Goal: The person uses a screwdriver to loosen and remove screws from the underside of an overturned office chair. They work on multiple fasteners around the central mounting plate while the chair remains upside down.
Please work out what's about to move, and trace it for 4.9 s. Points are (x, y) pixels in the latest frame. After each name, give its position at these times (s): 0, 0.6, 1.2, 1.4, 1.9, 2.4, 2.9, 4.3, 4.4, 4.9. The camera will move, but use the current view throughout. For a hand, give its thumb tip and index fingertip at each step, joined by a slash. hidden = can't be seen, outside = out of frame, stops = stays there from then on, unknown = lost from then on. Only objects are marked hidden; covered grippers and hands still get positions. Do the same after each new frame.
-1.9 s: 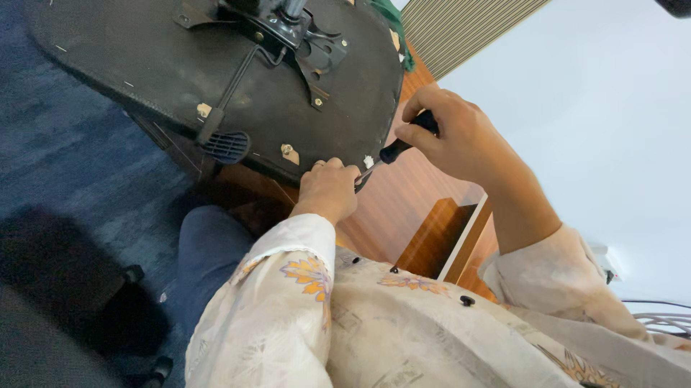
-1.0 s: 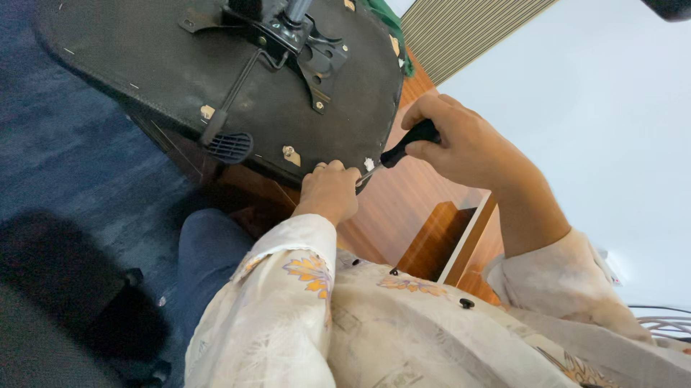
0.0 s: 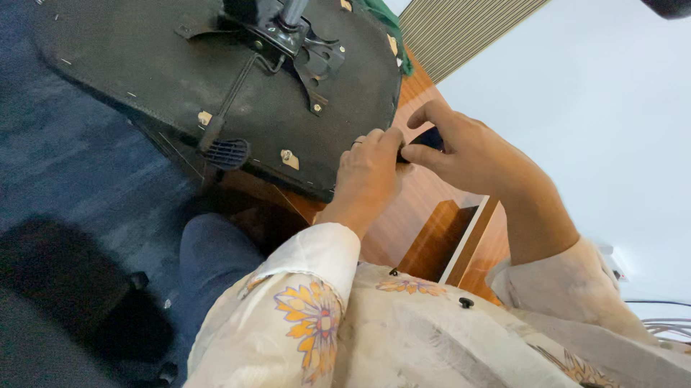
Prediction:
black-handled screwdriver: (408, 151) (405, 159) (400, 159) (398, 160) (394, 149) (390, 147) (389, 150) (391, 156) (392, 160) (392, 167)
left hand: (410, 166)/(399, 147) (406, 172)/(401, 154) (402, 173)/(390, 160) (398, 173)/(391, 162) (394, 165)/(383, 156) (391, 164)/(381, 158) unknown
right hand: (412, 151)/(419, 127) (401, 146)/(422, 143) (398, 143)/(406, 138) (396, 150)/(408, 135) (394, 160)/(393, 137) (388, 159)/(387, 139) (387, 163)/(382, 152) (400, 142)/(403, 137) (402, 141)/(411, 144) (405, 162)/(407, 147)

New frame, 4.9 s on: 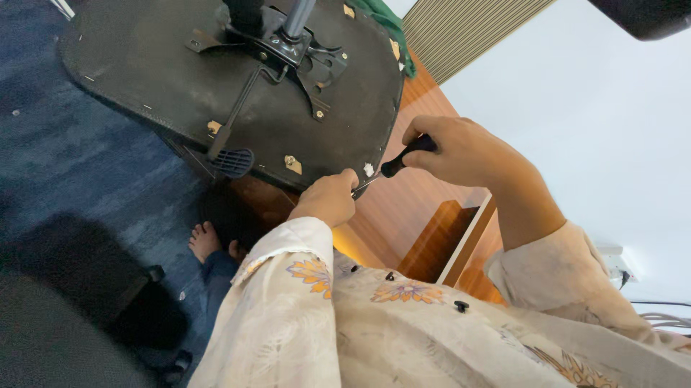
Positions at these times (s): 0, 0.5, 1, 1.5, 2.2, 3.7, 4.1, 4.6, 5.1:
black-handled screwdriver: (396, 164) (398, 161) (403, 149) (404, 151) (399, 151) (397, 159) (399, 157) (400, 165) (399, 166)
left hand: (342, 196)/(350, 188) (397, 183)/(385, 155) (400, 168)/(390, 150) (397, 176)/(392, 157) (398, 172)/(386, 155) (401, 173)/(389, 156) (395, 177)/(390, 162) (402, 179)/(393, 163) (401, 179)/(388, 170)
right hand: (409, 159)/(412, 145) (392, 140)/(411, 147) (404, 157)/(401, 139) (398, 164)/(404, 146) (393, 165)/(394, 138) (392, 150)/(403, 145) (398, 166)/(398, 144) (393, 154)/(406, 156) (396, 158)/(413, 165)

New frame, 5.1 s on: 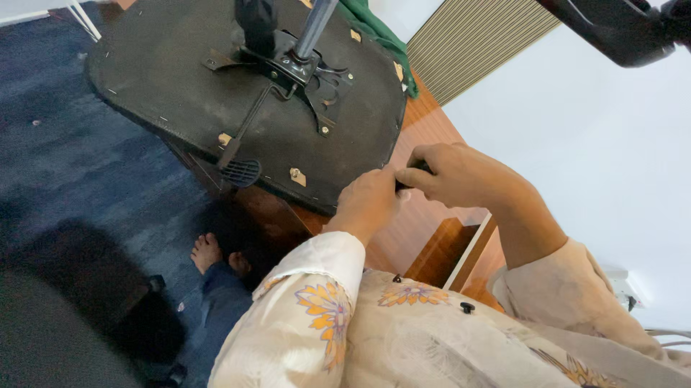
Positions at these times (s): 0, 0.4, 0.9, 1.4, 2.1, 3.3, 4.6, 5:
left hand: (405, 193)/(392, 184) (403, 192)/(393, 184) (403, 194)/(392, 185) (402, 192)/(393, 182) (402, 193)/(392, 182) (362, 206)/(367, 190) (346, 215)/(352, 202) (387, 194)/(381, 177)
right hand: (401, 172)/(417, 179) (410, 187)/(402, 170) (405, 179)/(407, 175) (415, 188)/(411, 167) (406, 191)/(410, 156) (398, 174)/(409, 163) (407, 172)/(421, 157) (411, 178)/(409, 153)

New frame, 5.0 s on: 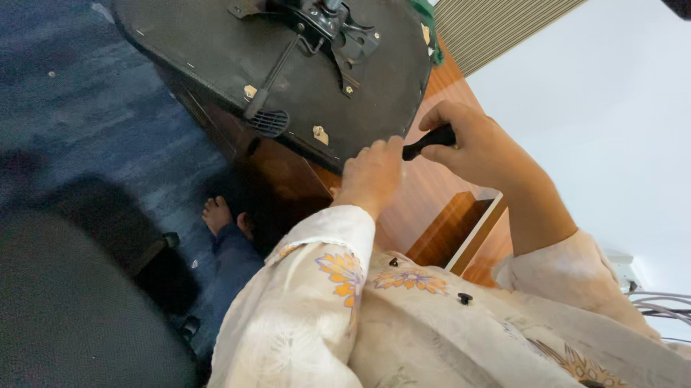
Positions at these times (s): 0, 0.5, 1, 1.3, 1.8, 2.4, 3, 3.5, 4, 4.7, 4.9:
black-handled screwdriver: (415, 149) (425, 143) (427, 143) (430, 143) (433, 147) (433, 155) (419, 156) (413, 88) (384, 102) (378, 108) (378, 108)
left hand: (399, 170)/(394, 152) (418, 160)/(413, 145) (419, 161)/(424, 143) (423, 162)/(425, 143) (432, 162)/(423, 145) (426, 167)/(426, 156) (409, 169)/(402, 156) (337, 161)/(337, 152) (335, 166)/(338, 159) (335, 170)/(336, 162) (334, 173)/(335, 164)
right hand: (427, 153)/(428, 126) (424, 154)/(431, 138) (421, 146)/(434, 131) (421, 142)/(440, 131) (427, 134)/(449, 137) (429, 158)/(438, 155) (425, 137)/(440, 148) (437, 86)/(442, 64) (404, 102)/(407, 77) (400, 109)/(403, 82) (397, 109)/(399, 82)

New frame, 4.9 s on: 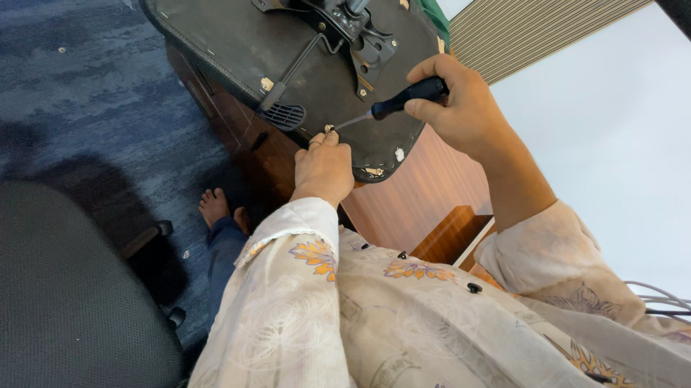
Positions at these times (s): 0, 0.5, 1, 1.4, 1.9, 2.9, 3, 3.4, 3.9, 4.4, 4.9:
black-handled screwdriver: (391, 105) (391, 103) (384, 105) (378, 111) (372, 112) (378, 104) (378, 102) (375, 106) (376, 104) (382, 106) (379, 109)
left hand: (341, 168)/(342, 159) (338, 169)/(341, 162) (337, 167)/(341, 157) (337, 156)/(337, 145) (329, 147)/(326, 132) (326, 231)/(325, 225) (328, 242)/(326, 236) (333, 245)/(331, 239) (333, 247)/(331, 243) (328, 247)/(328, 243) (317, 233)/(317, 230)
right hand: (410, 107)/(414, 81) (411, 107)/(417, 83) (404, 108)/(407, 79) (390, 113)/(394, 88) (379, 115)/(383, 90) (387, 91)/(400, 77) (386, 91)/(401, 76) (394, 114)/(394, 84) (396, 109)/(399, 76) (400, 110)/(404, 79) (401, 113)/(407, 82)

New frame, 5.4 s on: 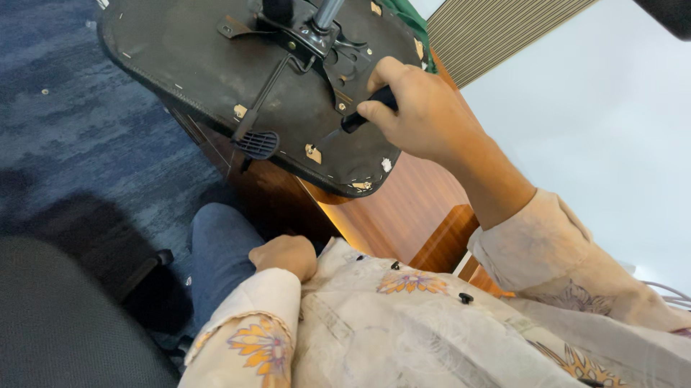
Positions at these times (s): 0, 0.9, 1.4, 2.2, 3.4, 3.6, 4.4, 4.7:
left hand: (303, 265)/(302, 258) (319, 157)/(318, 144) (318, 157)/(317, 149) (316, 158)/(318, 148) (316, 166)/(318, 141) stops
right hand: (364, 110)/(378, 90) (375, 125)/(370, 83) (365, 132)/(360, 101) (351, 115)/(358, 92) (358, 124)/(360, 93) (350, 111)/(365, 87) (362, 122)/(364, 91) (361, 124)/(364, 93)

